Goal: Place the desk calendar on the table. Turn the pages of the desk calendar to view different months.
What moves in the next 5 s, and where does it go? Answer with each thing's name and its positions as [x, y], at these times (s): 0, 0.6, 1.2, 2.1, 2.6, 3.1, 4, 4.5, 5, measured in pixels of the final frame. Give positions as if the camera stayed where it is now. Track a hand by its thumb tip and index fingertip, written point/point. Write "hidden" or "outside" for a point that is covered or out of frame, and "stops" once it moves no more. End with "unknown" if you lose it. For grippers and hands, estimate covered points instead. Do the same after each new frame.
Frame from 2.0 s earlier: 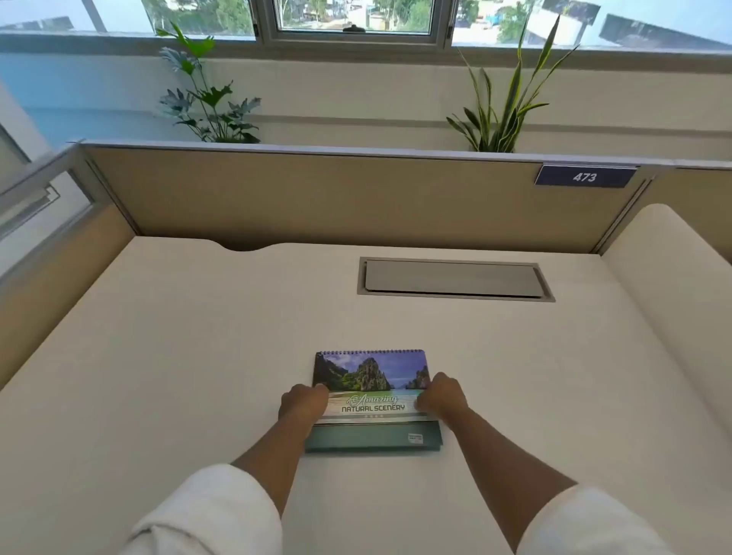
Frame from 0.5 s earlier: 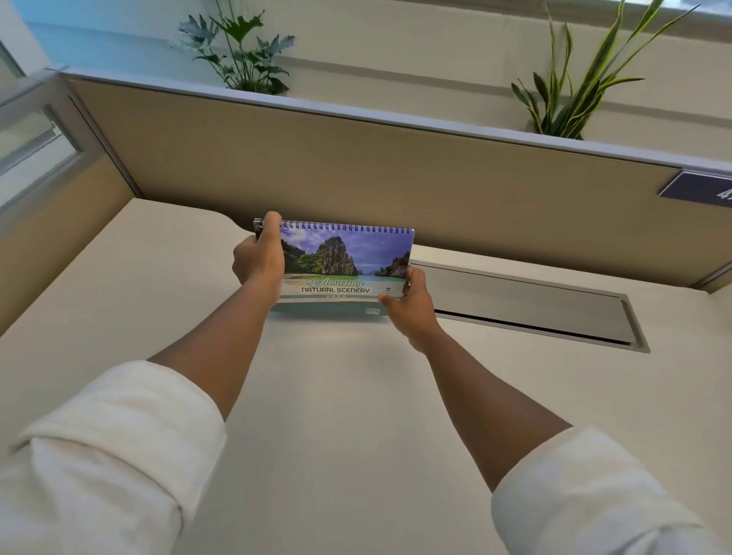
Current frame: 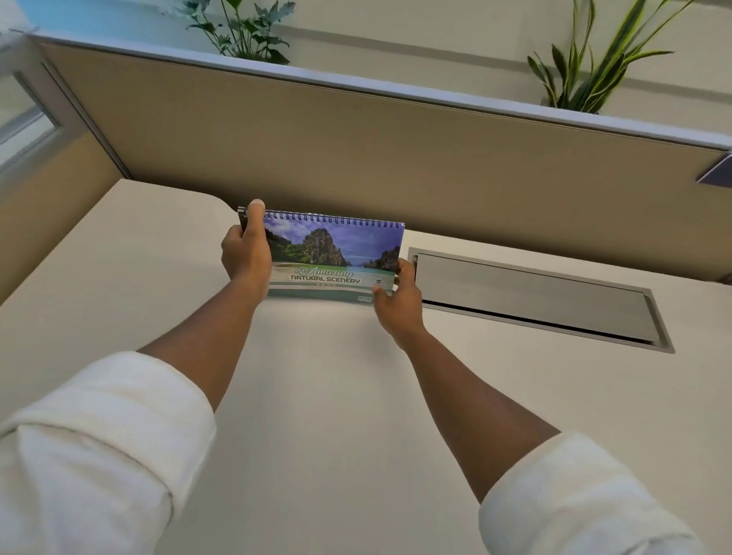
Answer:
left hand: [257, 203]/[268, 231] [210, 225]/[257, 245] [231, 281]/[238, 277] [265, 282]/[251, 283] [255, 280]/[249, 282] [212, 269]/[248, 287] [257, 290]/[253, 285] [246, 279]/[250, 285] [198, 274]/[241, 287]
right hand: [377, 289]/[387, 264] [368, 281]/[368, 286] [441, 197]/[360, 216] [389, 293]/[392, 294] [377, 298]/[381, 299] [390, 247]/[364, 256] [389, 281]/[393, 276] [375, 290]/[373, 293] [376, 266]/[359, 276]

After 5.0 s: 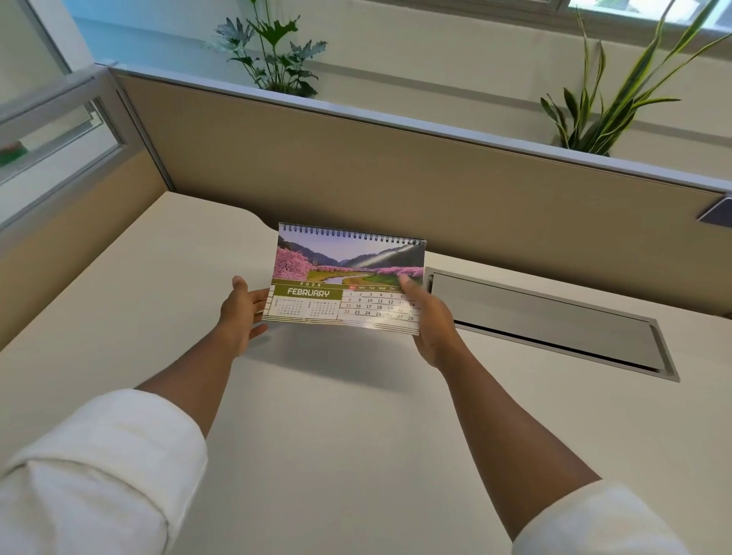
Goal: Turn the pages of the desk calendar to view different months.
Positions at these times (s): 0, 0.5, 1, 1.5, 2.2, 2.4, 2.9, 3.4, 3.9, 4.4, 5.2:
left hand: [239, 278]/[274, 293] [289, 292]/[284, 295] [288, 298]/[282, 294] [286, 296]/[282, 293] [263, 278]/[279, 291] [289, 292]/[284, 295] [287, 299]/[281, 295] [286, 297]/[281, 293] [243, 274]/[278, 291] [291, 298]/[291, 300] [286, 300]/[288, 304]
right hand: [400, 279]/[383, 288] [464, 222]/[399, 224] [415, 280]/[416, 281] [403, 306]/[404, 310] [459, 248]/[384, 258] [467, 227]/[395, 226] [432, 238]/[408, 252] [404, 304]/[406, 306] [405, 272]/[390, 285] [473, 236]/[402, 233] [428, 272]/[420, 284]

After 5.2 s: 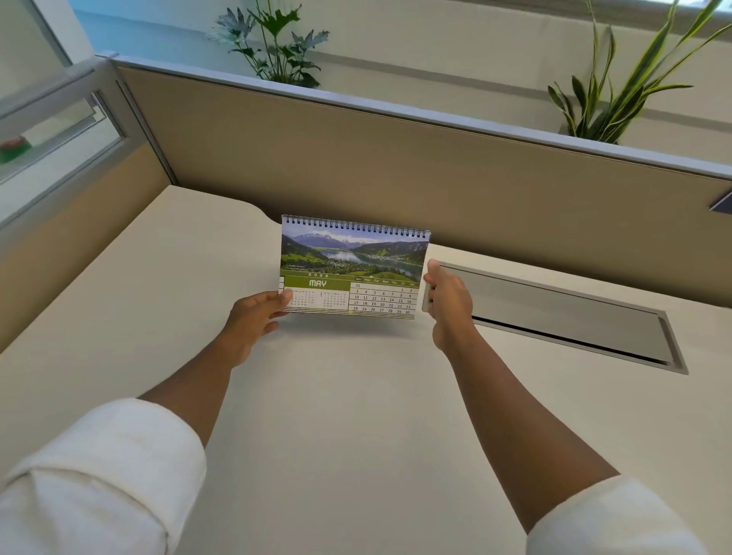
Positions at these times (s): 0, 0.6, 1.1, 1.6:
left hand: [290, 293]/[292, 297] [255, 282]/[278, 287] [275, 276]/[289, 274] [280, 279]/[294, 276]
right hand: [432, 264]/[425, 276] [444, 248]/[395, 260] [467, 213]/[414, 212] [447, 212]/[413, 215]

